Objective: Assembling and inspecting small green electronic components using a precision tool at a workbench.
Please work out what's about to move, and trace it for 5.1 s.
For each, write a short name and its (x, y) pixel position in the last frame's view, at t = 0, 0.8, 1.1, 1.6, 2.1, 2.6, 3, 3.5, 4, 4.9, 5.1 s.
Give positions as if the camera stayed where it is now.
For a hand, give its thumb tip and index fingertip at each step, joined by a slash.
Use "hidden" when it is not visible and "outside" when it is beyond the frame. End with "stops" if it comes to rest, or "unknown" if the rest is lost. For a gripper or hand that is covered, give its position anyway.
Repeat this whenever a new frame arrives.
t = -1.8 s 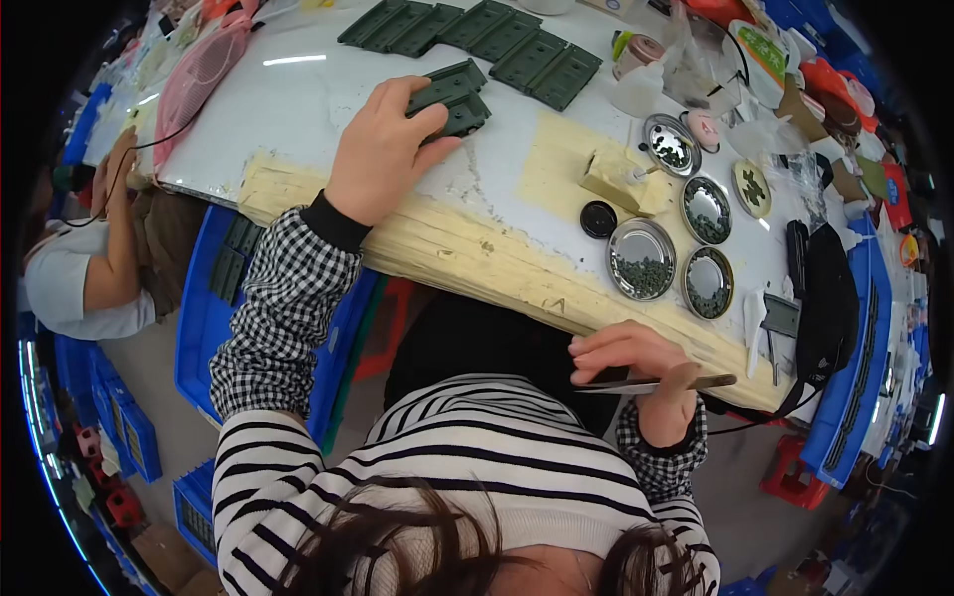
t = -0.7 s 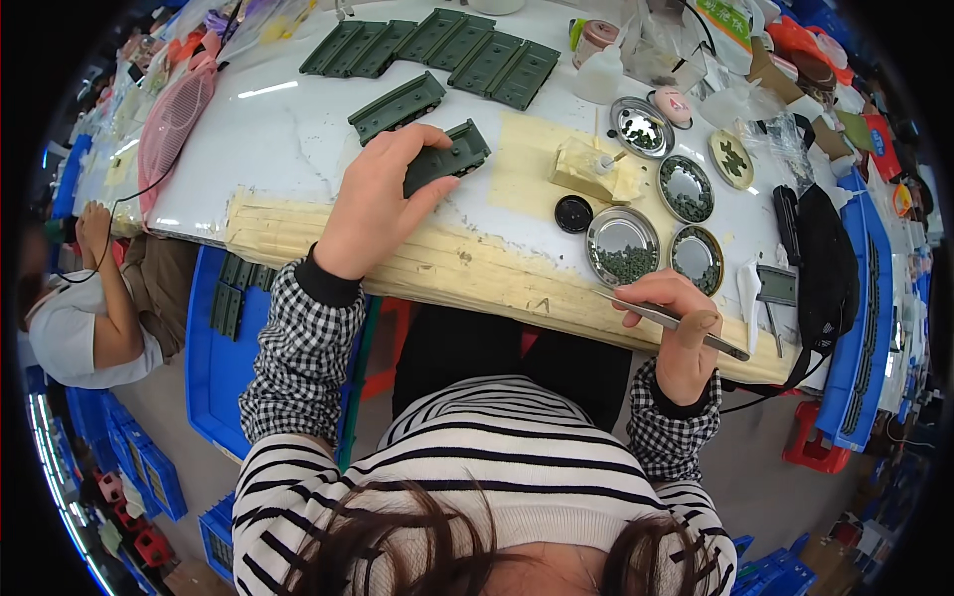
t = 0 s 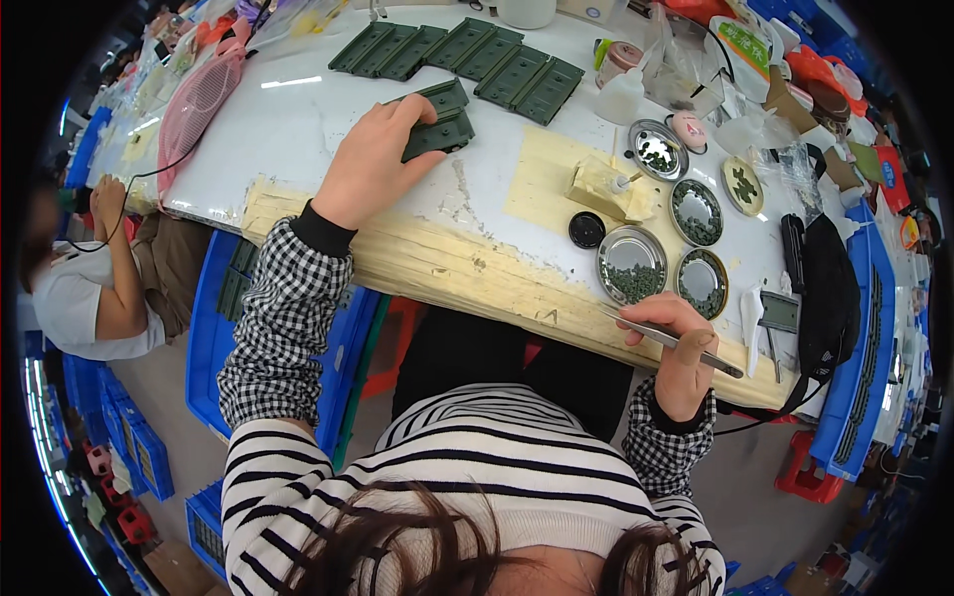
metal tweezers: (675, 343) (667, 351) (644, 352) (640, 354) (643, 360) (621, 353) (618, 361) (610, 359) (607, 361) stops
green model tank hull: (432, 137) (366, 170) (366, 170) (366, 170) (366, 170) (366, 170) (366, 170) (366, 170) (366, 170) (379, 164) (429, 121)
green model tank hull: (437, 100) (437, 100) (437, 100) (437, 100) (437, 100) (437, 100) (437, 100) (437, 100) (437, 100) (437, 100) (439, 58)
row of green tank hulls: (388, 51) (379, 57) (357, 65) (393, 46) (413, 18) (413, 18) (413, 18) (387, 34) (397, 51) stops
row of green tank hulls: (504, 67) (504, 67) (504, 67) (504, 67) (522, 79) (490, 88) (522, 75) (537, 77) stops
left hand: (435, 155)/(427, 121) (365, 85)/(386, 27) (307, 90)/(376, 48) (418, 34)/(432, 19) (519, 93)/(513, 42) (442, 89)/(563, 75) (491, 61)/(555, 75) (402, 51)/(409, 40) (391, 54)/(379, 40) (364, 175)/(384, 146) (407, 116)/(430, 99)
right hand: (709, 330)/(627, 313) (696, 335)/(618, 325) (667, 335)/(592, 327) (670, 337)/(593, 335) (654, 340)/(593, 338) (628, 332)/(570, 334) (626, 344)/(565, 343) (619, 341)/(558, 344) (615, 346)/(557, 345) (608, 350)/(553, 348) (607, 345)/(550, 347)

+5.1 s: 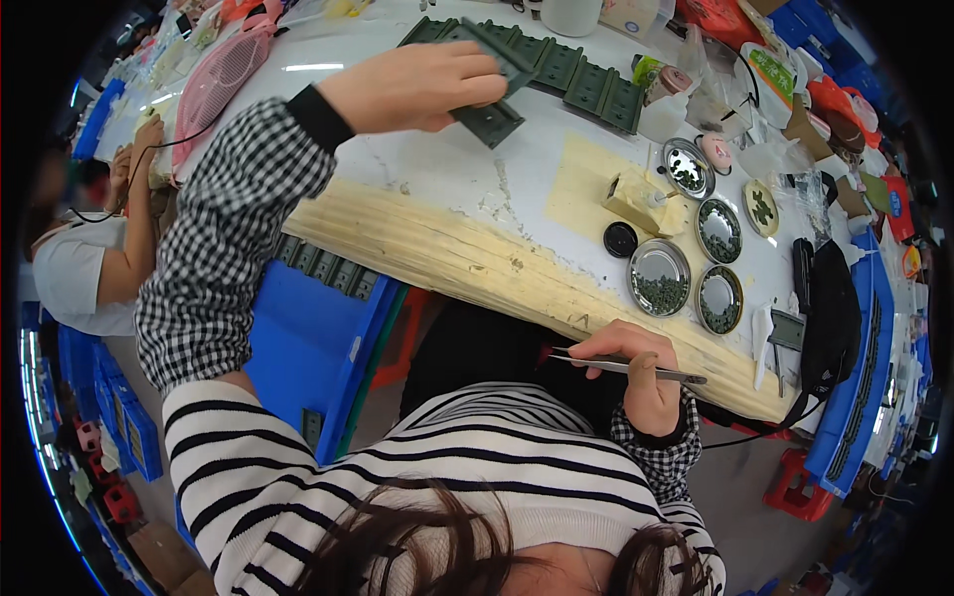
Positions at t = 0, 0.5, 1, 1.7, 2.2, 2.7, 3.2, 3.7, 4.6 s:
metal tweezers: (632, 368) (660, 364) (657, 378) (700, 341) (631, 353) (713, 320) (712, 307) stops
green model tank hull: (483, 116) (573, 91) (522, 64) (600, 326) (608, 280) (583, 249) (586, 258) (593, 268) (594, 272)
green model tank hull: (498, 55) (599, 70) stops
left hand: (448, 109)/(476, 94) (539, 77)/(561, 77) (494, 109)/(488, 77) (596, 328)/(610, 307) (543, 251)/(583, 227) (546, 227)/(567, 218) (556, 245)/(572, 229) (566, 252)/(581, 267) (569, 253)/(581, 272)
right hand: (642, 351)/(581, 350) (678, 347)/(608, 346) (689, 369)/(607, 356) (626, 383)/(669, 350) (560, 345)/(620, 333) (682, 291)/(682, 282) (682, 282)/(676, 278) stops

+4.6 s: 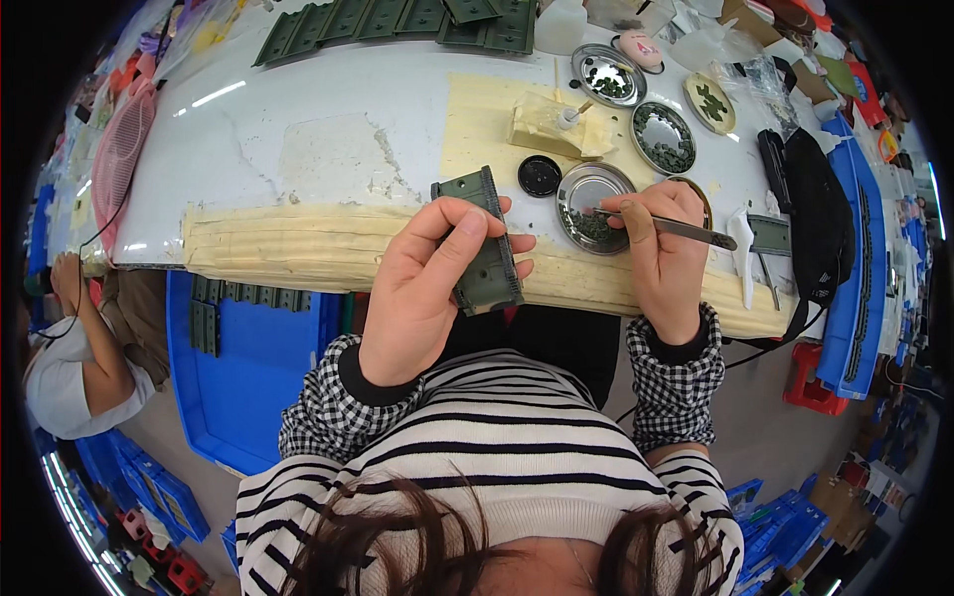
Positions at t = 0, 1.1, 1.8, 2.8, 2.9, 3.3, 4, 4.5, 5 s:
metal tweezers: (665, 225) (624, 244) (623, 249) (628, 188) (638, 194) (624, 272) (623, 273) (623, 273) (619, 285)
green model tank hull: (477, 241) (506, 273) (505, 267) (425, 226) (419, 224) (439, 223) (440, 230) (432, 229) (444, 230)
left hand: (467, 215)/(491, 232) (481, 212)/(502, 262) (481, 208)/(509, 258) (420, 214)/(428, 174) (409, 208)/(419, 172) (427, 208)/(444, 178) (430, 217)/(450, 182) (433, 220)/(441, 178) (442, 217)/(454, 183)
right hand: (632, 202)/(618, 204) (573, 234)/(537, 230) (571, 235)/(533, 232) (580, 171)/(565, 173) (593, 170)/(572, 171) (580, 249)/(541, 232) (564, 250)/(534, 237) stops

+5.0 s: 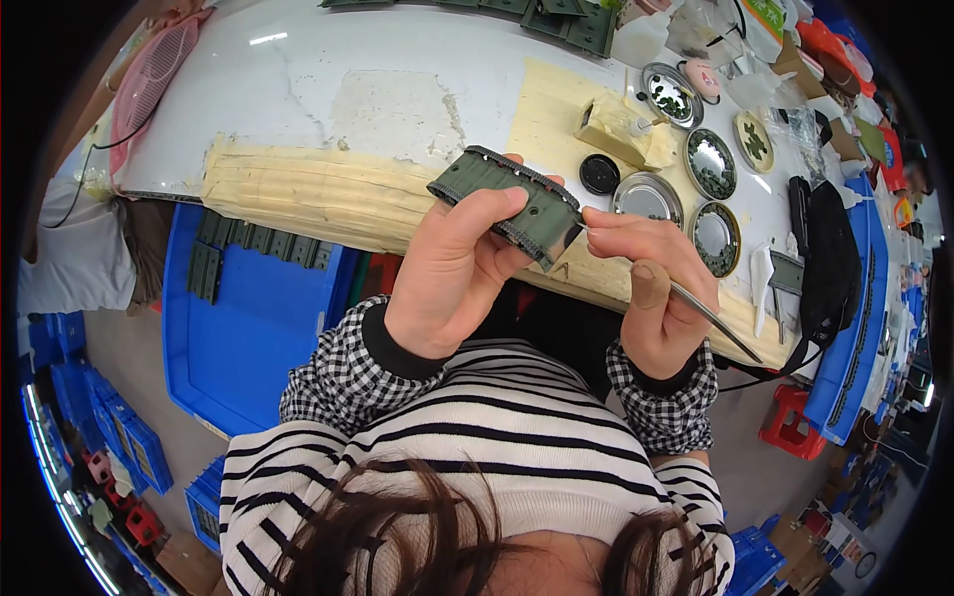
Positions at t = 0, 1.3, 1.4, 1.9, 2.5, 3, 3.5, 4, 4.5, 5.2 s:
metal tweezers: (674, 289) (662, 327) (661, 329) (654, 336) (673, 332) (653, 350) (654, 350) (652, 350) stops
left hand: (511, 191)/(521, 162) (513, 201)/(524, 153) (515, 203)/(526, 155) (515, 205)/(521, 157) (500, 164)/(536, 140) (512, 171)/(527, 128) (512, 183)/(521, 132) (509, 190)/(523, 138) (513, 190)/(523, 138) (511, 198)/(512, 141)
right hand: (626, 253)/(600, 236) (623, 298)/(609, 251) (622, 297)/(610, 252) (618, 301)/(607, 254) (632, 343)/(616, 266) (573, 336)/(600, 268) (600, 313)/(602, 270) (595, 325)/(604, 270) (596, 324)/(605, 271) (603, 317)/(604, 266)

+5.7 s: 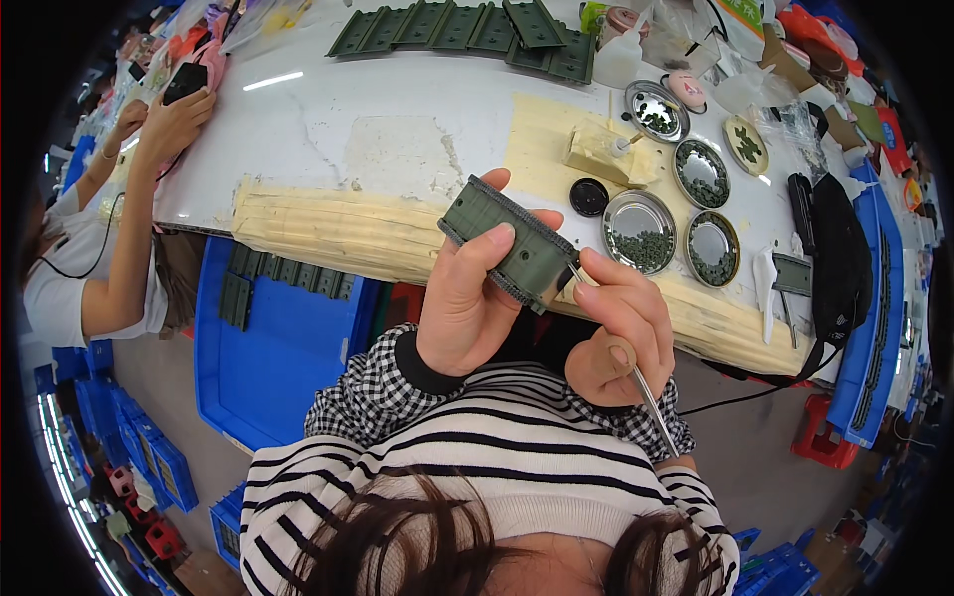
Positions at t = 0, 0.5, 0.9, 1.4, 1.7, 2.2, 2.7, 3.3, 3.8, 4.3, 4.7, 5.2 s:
metal tweezers: (629, 359) (664, 365) hidden hidden hidden hidden (704, 316) (673, 328) (705, 343) (692, 252) (679, 249) (699, 283)
green model tank hull: (508, 243) (505, 246) (483, 242) (473, 245) (473, 247) (482, 231) (483, 182) (515, 197) (516, 213) (517, 235) (530, 261) (569, 286)
left hand: (496, 229)/(498, 177) (487, 229)/(496, 179) (455, 228)/(477, 173) (440, 232)/(467, 174) (443, 233)/(469, 178) (446, 196)/(491, 160) (426, 127)/(504, 160) (470, 137)/(535, 138) (492, 163)/(531, 135) (516, 224)/(515, 164) (526, 234)/(546, 223) (558, 225)/(584, 257)
right hand: (585, 325)/(583, 282) (618, 343)/(615, 298) outside/(715, 566) outside/(729, 585) outside outside/(762, 561) (710, 296)/(662, 284) (612, 317)/(636, 268) (650, 303)/(651, 270) (646, 241)/(651, 235) (633, 238)/(641, 232) (651, 272)/(631, 253)

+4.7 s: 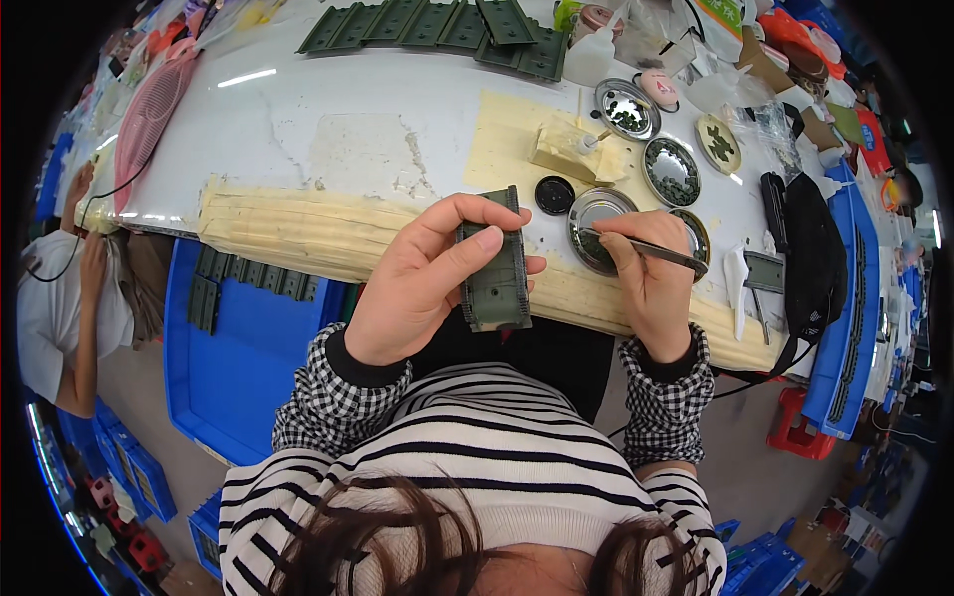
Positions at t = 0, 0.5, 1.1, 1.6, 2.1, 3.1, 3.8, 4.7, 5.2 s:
metal tweezers: (647, 247) (668, 282) (641, 296) (634, 303) (648, 287) (640, 216) (617, 320) (596, 339) (601, 348)
green model tank hull: (493, 261) (534, 286) (524, 301) (522, 301) (523, 300) (450, 233) (475, 218) stops
left hand: (490, 233)/(510, 222) (522, 224)/(549, 257) (511, 229)/(523, 274) (517, 232)/(523, 277) (510, 240)/(530, 268) (436, 213)/(459, 182) (460, 196)/(479, 175) stops
right hand: (600, 236)/(608, 230) (618, 271)/(597, 252) (586, 286)/(568, 262) (576, 295)/(560, 264) (604, 266)/(580, 248) (599, 193)/(589, 190) (561, 305)/(542, 276) (537, 317)/(528, 287) (539, 324)/(535, 295)

